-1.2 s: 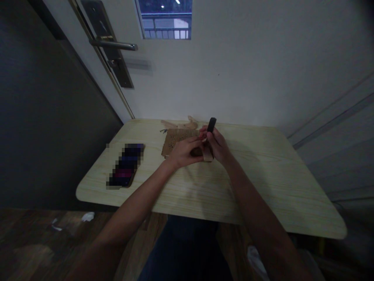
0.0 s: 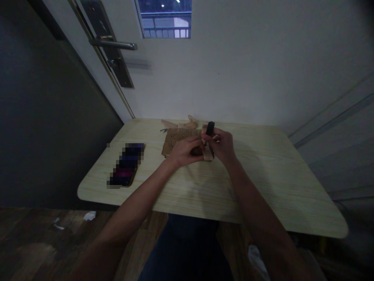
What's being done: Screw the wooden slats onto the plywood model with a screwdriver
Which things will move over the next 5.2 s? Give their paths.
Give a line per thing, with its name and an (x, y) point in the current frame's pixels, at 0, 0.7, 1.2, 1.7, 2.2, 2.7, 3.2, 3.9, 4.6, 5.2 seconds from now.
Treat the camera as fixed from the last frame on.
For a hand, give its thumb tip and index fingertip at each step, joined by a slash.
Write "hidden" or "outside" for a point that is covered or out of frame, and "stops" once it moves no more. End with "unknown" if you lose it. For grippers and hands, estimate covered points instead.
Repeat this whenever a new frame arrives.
right hand: (201, 134)/(203, 137) (201, 134)/(206, 135) (204, 130)/(207, 130) (199, 136)/(206, 136) (208, 130)/(204, 129) (199, 135)/(211, 135) (211, 129)/(204, 131) (200, 135)/(209, 133) (200, 135)/(208, 135) (206, 131)/(204, 130)

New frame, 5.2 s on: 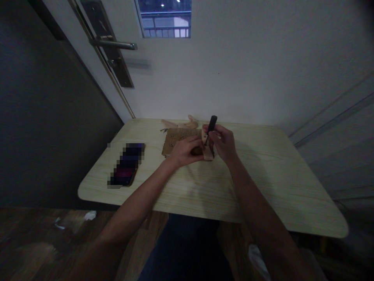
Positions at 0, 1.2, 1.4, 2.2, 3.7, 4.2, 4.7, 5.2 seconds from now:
right hand: (206, 131)/(204, 130) (203, 133)/(212, 133) (203, 133)/(207, 129) (204, 133)/(209, 130) (205, 131)/(207, 129) (201, 134)/(208, 133) (206, 132)/(204, 130) (201, 134)/(210, 133)

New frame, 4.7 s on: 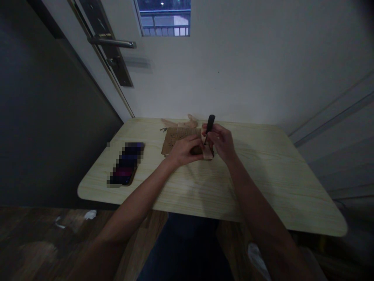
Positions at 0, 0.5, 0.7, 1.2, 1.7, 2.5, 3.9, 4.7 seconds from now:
right hand: (206, 131)/(203, 130) (201, 133)/(209, 132) (205, 131)/(205, 129) (201, 134)/(210, 134) (206, 132)/(203, 129) (207, 129)/(204, 129) (201, 133)/(212, 132) (201, 134)/(211, 132)

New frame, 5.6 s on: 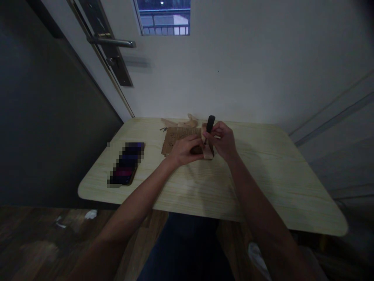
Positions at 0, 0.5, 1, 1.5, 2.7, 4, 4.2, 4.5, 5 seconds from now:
right hand: (200, 133)/(212, 133) (207, 131)/(205, 130) (201, 133)/(212, 133) (204, 130)/(207, 132) (202, 134)/(212, 132) (206, 131)/(204, 130) (203, 134)/(212, 133) (202, 133)/(211, 130) (202, 134)/(209, 132)

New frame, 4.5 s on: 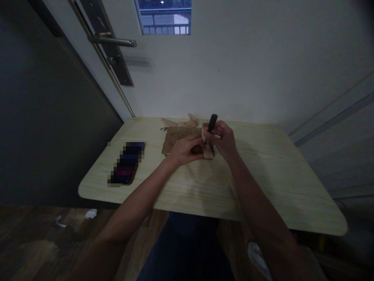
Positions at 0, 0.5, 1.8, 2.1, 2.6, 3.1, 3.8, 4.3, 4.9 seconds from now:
right hand: (202, 133)/(212, 130) (202, 133)/(209, 131) (204, 131)/(212, 128) (207, 130)/(205, 128) (202, 133)/(208, 128) (206, 130)/(205, 130) (203, 131)/(206, 129) (208, 128)/(203, 130) (204, 130)/(211, 131)

